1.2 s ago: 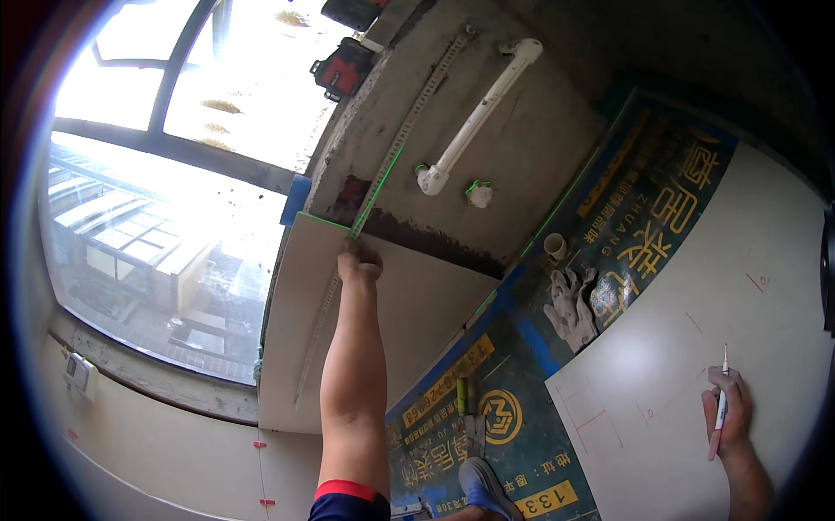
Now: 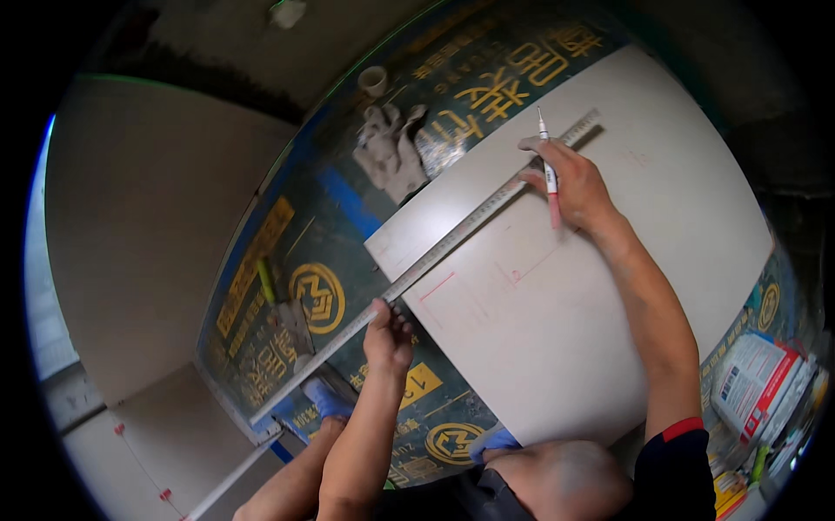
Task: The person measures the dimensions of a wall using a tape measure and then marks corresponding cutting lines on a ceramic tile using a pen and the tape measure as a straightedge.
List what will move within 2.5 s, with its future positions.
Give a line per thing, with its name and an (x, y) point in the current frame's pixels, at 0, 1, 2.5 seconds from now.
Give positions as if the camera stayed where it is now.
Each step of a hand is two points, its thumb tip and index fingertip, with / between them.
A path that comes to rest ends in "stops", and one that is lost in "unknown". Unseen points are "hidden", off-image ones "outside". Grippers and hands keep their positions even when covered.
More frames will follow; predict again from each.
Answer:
metal tape measure: (431, 259) (439, 266) (457, 229)
white and red marker pen: (549, 172) (549, 189) (628, 134)
left hand: (373, 298)/(384, 307) (405, 304)/(403, 306) (388, 300)/(389, 306)
right hand: (526, 176)/(529, 149) (526, 188)/(529, 161) (606, 126)/(604, 130)

